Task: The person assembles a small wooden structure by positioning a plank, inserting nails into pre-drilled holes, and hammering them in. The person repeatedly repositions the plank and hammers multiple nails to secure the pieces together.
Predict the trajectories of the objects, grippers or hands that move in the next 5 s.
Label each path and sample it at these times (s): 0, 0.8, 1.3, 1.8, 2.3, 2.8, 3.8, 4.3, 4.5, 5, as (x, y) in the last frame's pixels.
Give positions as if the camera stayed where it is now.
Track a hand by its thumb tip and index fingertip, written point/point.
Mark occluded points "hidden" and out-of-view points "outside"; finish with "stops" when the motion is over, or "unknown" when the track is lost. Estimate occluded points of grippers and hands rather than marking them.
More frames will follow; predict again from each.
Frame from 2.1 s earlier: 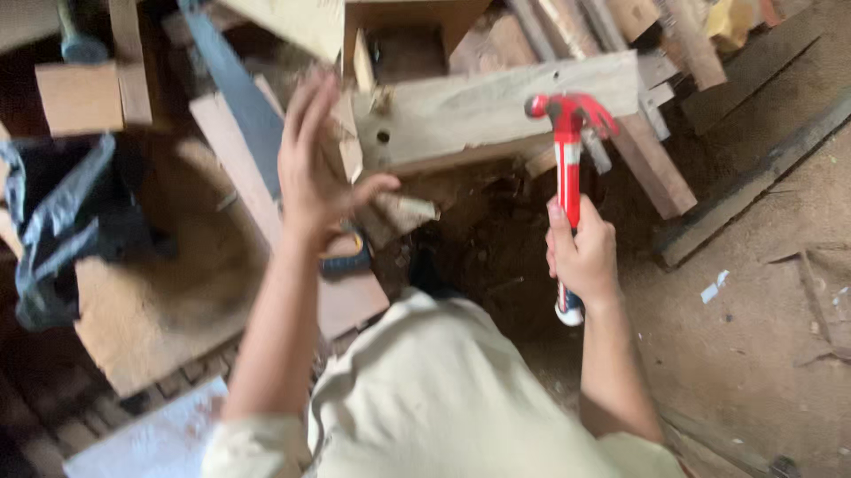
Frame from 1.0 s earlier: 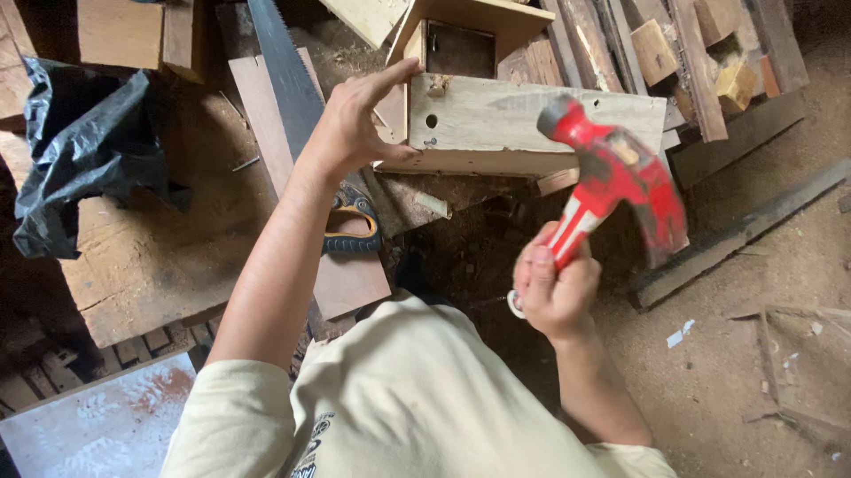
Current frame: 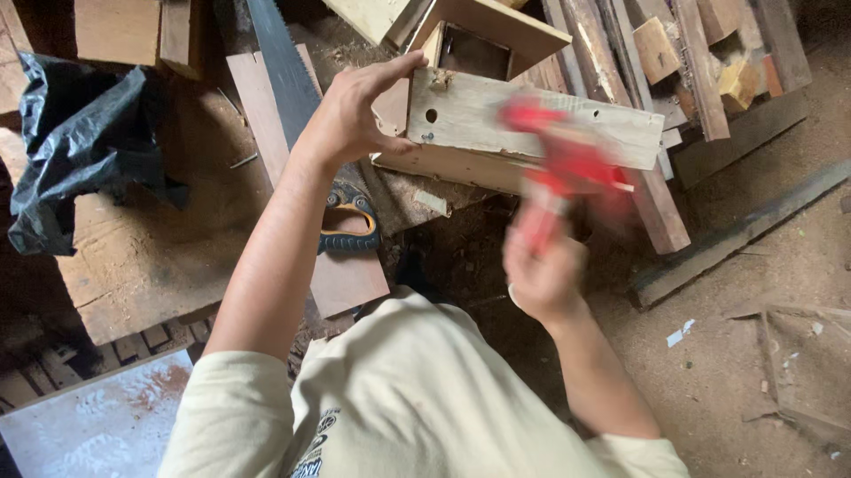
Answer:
red claw hammer: (552, 193) (604, 225) (525, 203) (453, 179) (465, 172) (489, 176) (554, 172) (608, 170) (690, 197) (602, 143)
wooden structure of plywood panels and a plank: (505, 116) (505, 120) (498, 126) (501, 126) (502, 127) (491, 142) (476, 134) (488, 134) (492, 134) (506, 130)
left hand: (405, 144)/(416, 48) (407, 145)/(416, 50) (409, 150)/(417, 49) (417, 147)/(417, 49) (411, 153)/(421, 47) (418, 149)/(418, 49) (410, 150)/(405, 34) (415, 152)/(402, 29) (417, 148)/(400, 26) (508, 196)/(571, 122)
right hand: (508, 220)/(511, 215) (545, 240)/(546, 232) (490, 223)/(502, 218) (481, 222)/(490, 199) (487, 215)/(498, 206) (497, 222)/(508, 212) (517, 210)/(527, 207) (571, 209)/(570, 212) (667, 219)/(649, 223) (592, 166)/(589, 154)

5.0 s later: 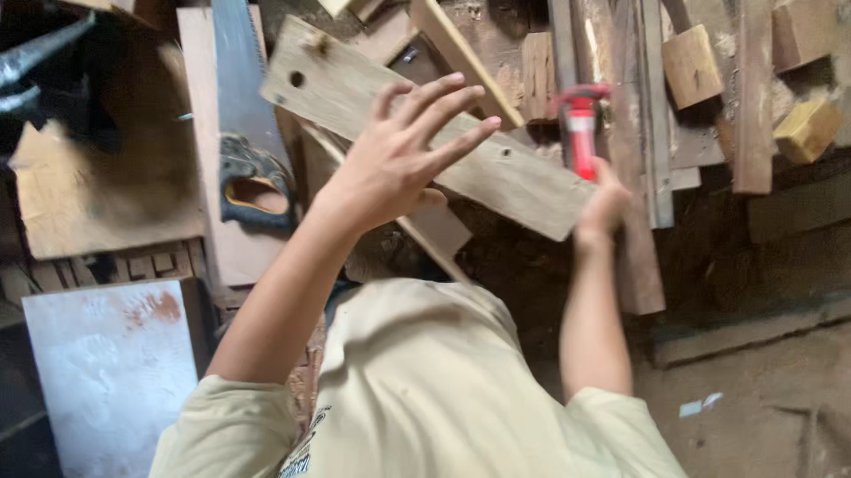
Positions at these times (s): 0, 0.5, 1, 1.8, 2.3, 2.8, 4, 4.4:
red claw hammer: (582, 146) (522, 137) (526, 142) stops
wooden structure of plywood panels and a plank: (419, 133) (432, 127) (435, 128) (396, 170) (423, 137) (396, 129) (451, 104) (451, 117)
left hand: (432, 206)/(488, 128) (481, 185)/(547, 135) (407, 184)/(346, 149) (366, 242)/(337, 202) (350, 234)/(363, 205) (311, 212)/(331, 184) (381, 128)/(373, 59) (423, 156)/(411, 90)
right hand: (590, 170)/(591, 154) (515, 158)/(525, 147) (537, 162)/(543, 148) (532, 117)/(512, 117) (520, 172)/(529, 114) (491, 182)/(489, 113) (501, 179)/(504, 153) (512, 174)/(508, 167)

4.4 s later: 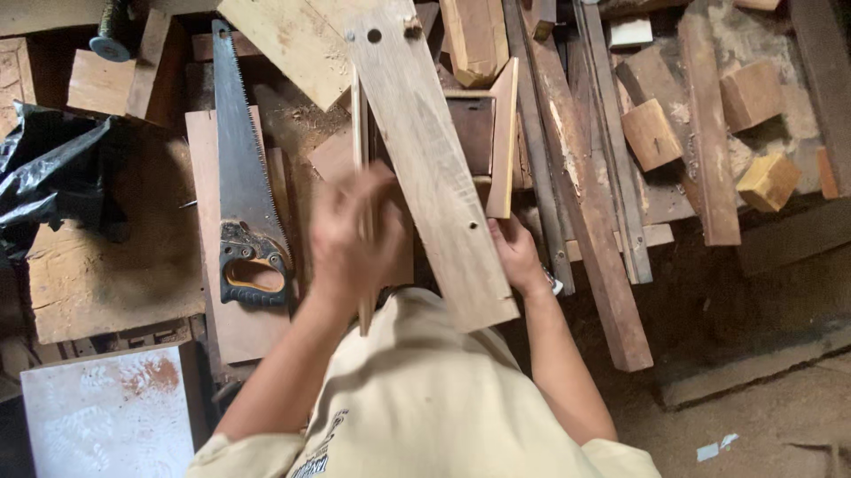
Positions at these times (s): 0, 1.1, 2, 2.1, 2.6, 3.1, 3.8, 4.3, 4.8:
wooden structure of plywood panels and a plank: (432, 166) (433, 177) (425, 174) (429, 170) (444, 149) (443, 143) (438, 141) (438, 142) (436, 151)
left hand: (396, 215)/(380, 161) (383, 264)/(382, 215) (386, 302)/(373, 227) (385, 298)/(374, 227) (429, 265)/(404, 208) (424, 247)/(402, 202) (424, 253)/(404, 207) (425, 253)/(403, 211) (409, 271)/(394, 229)
right hand: (490, 221)/(487, 213) (466, 295)/(454, 278) (443, 287)/(431, 270) (448, 278)/(434, 263) (487, 218)/(464, 213) (481, 203)/(456, 199) (472, 205)/(449, 198) (467, 213)/(444, 201) (456, 229)/(441, 217)

